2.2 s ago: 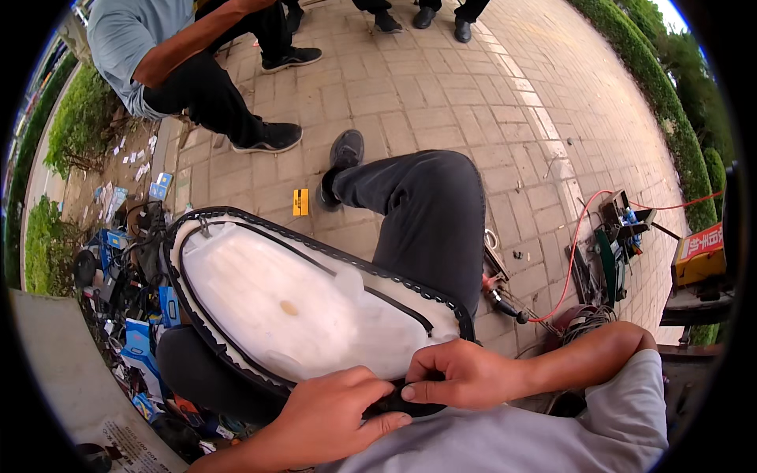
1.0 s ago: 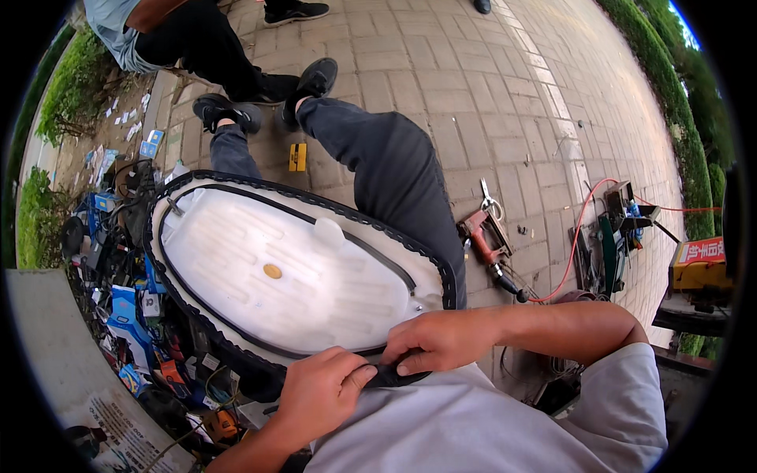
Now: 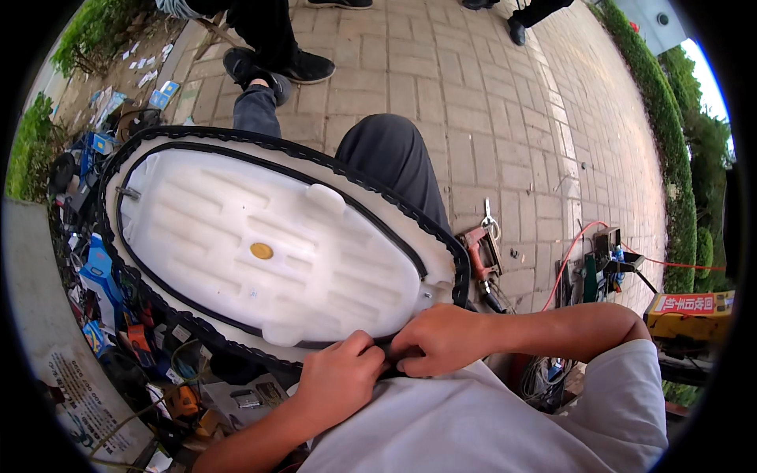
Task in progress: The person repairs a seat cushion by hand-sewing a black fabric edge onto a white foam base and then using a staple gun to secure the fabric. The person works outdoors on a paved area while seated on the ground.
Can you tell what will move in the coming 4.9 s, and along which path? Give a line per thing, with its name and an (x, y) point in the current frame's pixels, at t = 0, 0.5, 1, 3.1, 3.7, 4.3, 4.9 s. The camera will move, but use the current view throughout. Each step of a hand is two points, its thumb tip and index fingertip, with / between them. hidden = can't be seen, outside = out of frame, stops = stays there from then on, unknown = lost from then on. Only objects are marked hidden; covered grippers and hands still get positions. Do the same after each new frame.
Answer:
black scooter seat with white base: (279, 248) (268, 249) (251, 252) (271, 239) (362, 268) (385, 241) (347, 238)
left hand: (382, 367)/(375, 364) (386, 356)/(375, 354) (373, 355)/(376, 350) (384, 346)/(386, 334) (366, 343)/(353, 317) (421, 325)/(402, 305) (386, 332)/(381, 325)
right hand: (408, 370)/(411, 364) (398, 353)/(408, 344) (402, 345)/(399, 341) (429, 336)/(407, 327) (415, 339)/(425, 315) (461, 278)/(449, 278) (390, 306)/(424, 312)

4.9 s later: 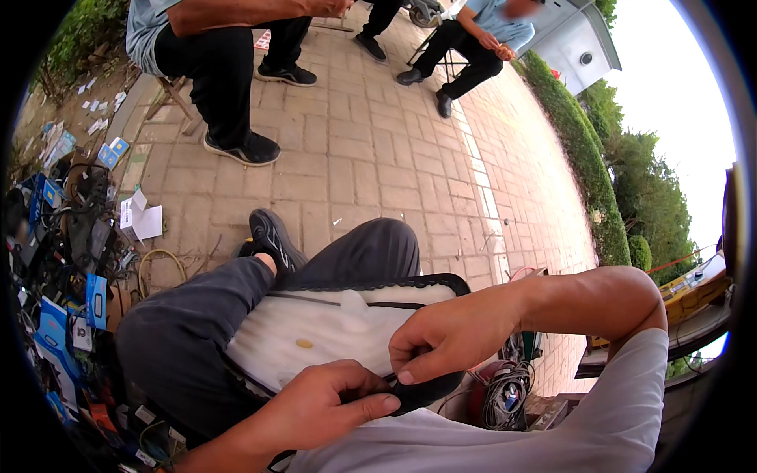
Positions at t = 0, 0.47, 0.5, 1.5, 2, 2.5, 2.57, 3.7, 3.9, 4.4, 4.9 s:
black scooter seat with white base: (343, 338) (344, 333) (343, 333) (344, 337) (348, 340) (351, 336) (350, 331) (325, 321) (378, 299) (380, 310) (368, 319)
dark green-handled screwdriver: hidden hidden hidden hidden hidden hidden hidden (363, 323) (366, 316) (466, 310) (475, 399)
left hand: (388, 401)/(378, 397) (381, 386)/(369, 379) (382, 388)/(369, 380) (363, 380)/(355, 386) (379, 397)/(370, 394) (364, 421)/(367, 406) (369, 420)/(371, 407) (264, 397)/(267, 365) (321, 397)/(323, 369) (396, 403)/(394, 392) (402, 403)/(401, 400)
right hand: (397, 384)/(413, 382) (386, 383)/(402, 370) (384, 383)/(399, 370) (382, 371)/(403, 363) (391, 390)/(409, 381) (415, 412)/(422, 397) (420, 413)/(425, 400) (379, 342)/(382, 337) (366, 324)/(370, 320) (449, 314)/(457, 311) (465, 428)/(483, 388)

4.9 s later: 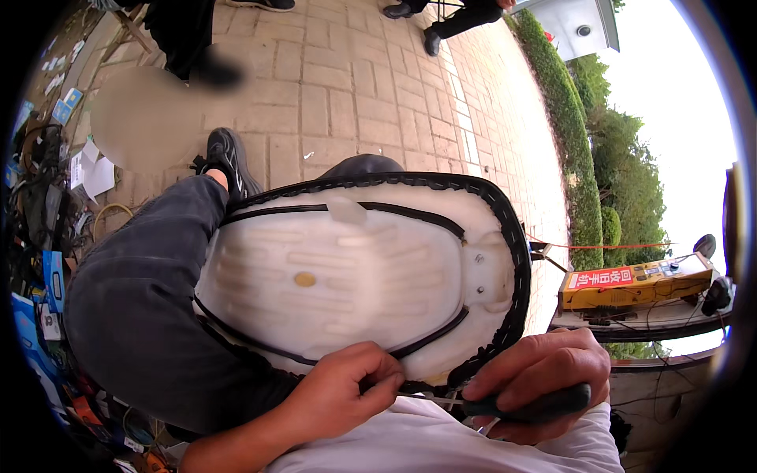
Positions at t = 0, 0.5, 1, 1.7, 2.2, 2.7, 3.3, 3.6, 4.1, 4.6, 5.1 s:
black scooter seat with white base: (352, 281) (366, 288) (369, 292) (368, 293) (374, 287) (372, 284) (377, 283) stops
dark green-handled screwdriver: (503, 404) (476, 387) (475, 379) (465, 436) (488, 439) (497, 417) (494, 421) (489, 430) (474, 457) (460, 463) (452, 456)
left hand: (396, 386)/(394, 381) (399, 395)/(396, 389) (404, 397)/(398, 389) (406, 411)/(408, 392) (400, 419)/(405, 400) (407, 407)/(411, 386) stops
right hand: (487, 434)/(516, 393) (448, 413)/(459, 367) (446, 401)/(460, 362) (448, 441)/(462, 429) (459, 452)/(493, 427) (454, 434)/(467, 405) (447, 423)/(464, 409) (442, 418)/(458, 413) (430, 430)/(455, 431) (433, 455)/(451, 448) outside

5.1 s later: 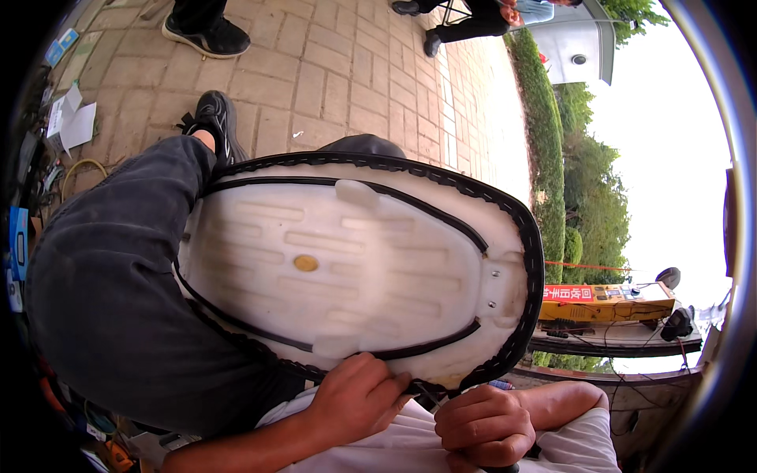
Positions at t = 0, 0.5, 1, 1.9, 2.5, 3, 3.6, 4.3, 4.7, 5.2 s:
black scooter seat with white base: (357, 270) (357, 266) (343, 259) (331, 247) (351, 245) (340, 249) (335, 246) (335, 246) (338, 248) (343, 233)
dark green-handled screwdriver: (471, 440) (454, 430) (486, 430) hidden hidden hidden hidden hidden hidden hidden
left hand: (401, 394)/(406, 379) (415, 397)/(410, 369) (406, 373)/(408, 368) unknown
right hand: outside/(462, 458) outside/(469, 468) (452, 453)/(481, 438) (459, 262)/(461, 262) (512, 366)/(510, 340) (461, 380)/(454, 360) (442, 363)/(446, 336) (415, 380)/(427, 347) (423, 352)/(433, 330) (430, 350)/(433, 333)

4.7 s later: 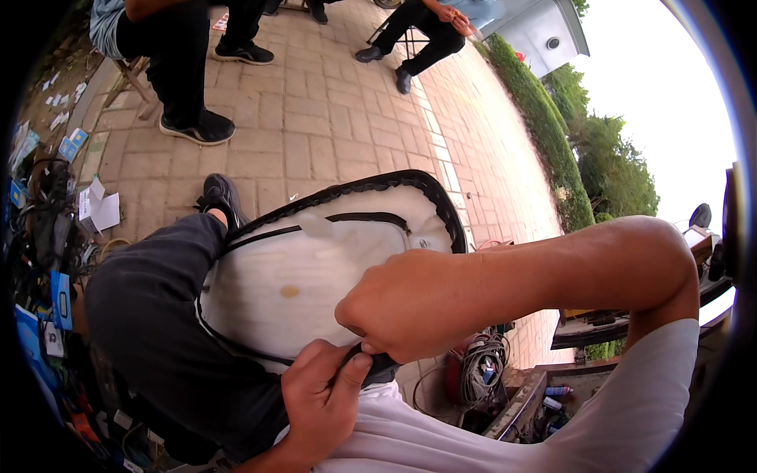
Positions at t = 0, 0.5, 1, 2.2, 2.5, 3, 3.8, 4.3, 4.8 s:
black scooter seat with white base: (324, 279) (329, 267) (327, 268) (330, 269) (313, 266) (280, 205) (324, 245) (319, 257) (330, 240)
left hand: (365, 357)/(360, 351) (377, 349)/(372, 343) (387, 352)/(378, 337) (402, 374)/(402, 355) (364, 327)/(349, 316) (346, 165)/(334, 176) (365, 245)/(341, 243) (379, 258)/(360, 261) (367, 261)/(350, 256)
right hand: (379, 345)/(390, 327) (391, 346)/(397, 332) (395, 361)/(389, 353) (410, 353)/(410, 346) (498, 210)/(505, 198) (332, 207)/(390, 140) (409, 144)/(386, 136) (368, 166)/(375, 170) (372, 177)/(364, 175)

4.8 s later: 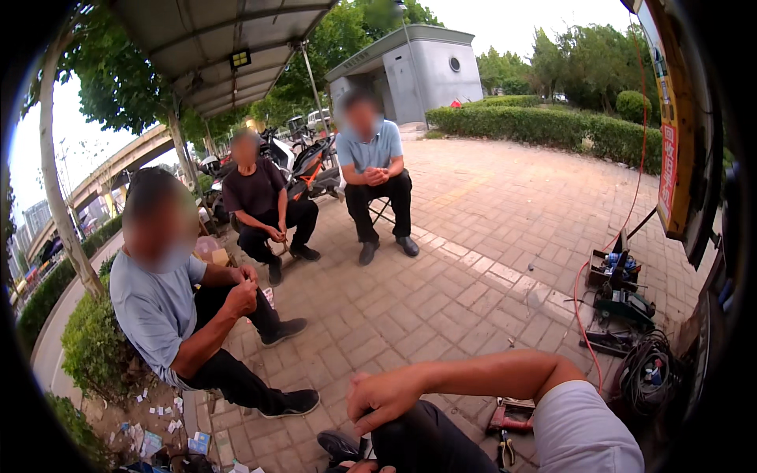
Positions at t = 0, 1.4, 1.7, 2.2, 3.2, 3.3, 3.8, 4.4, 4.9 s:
black scooter seat with white base: (408, 442) (360, 443) (361, 435) (357, 436) (365, 439) (374, 435) (366, 438) (363, 437) (359, 443)
left hand: (393, 469)/(385, 468) (330, 426)/(337, 428) (341, 416)/(347, 427) (347, 417)/(347, 433) (354, 419)/(347, 437) (359, 420)/(351, 435) (369, 435)/(349, 440) (360, 440)/(360, 433) (386, 451)/(376, 460)
right hand: (358, 434)/(367, 424) (329, 406)/(326, 380) (354, 435)/(371, 378) (353, 438)/(376, 378) (365, 419)/(380, 370) (366, 411)/(376, 364) (350, 425)/(369, 370) (357, 431)/(365, 372) (362, 439)/(368, 423)

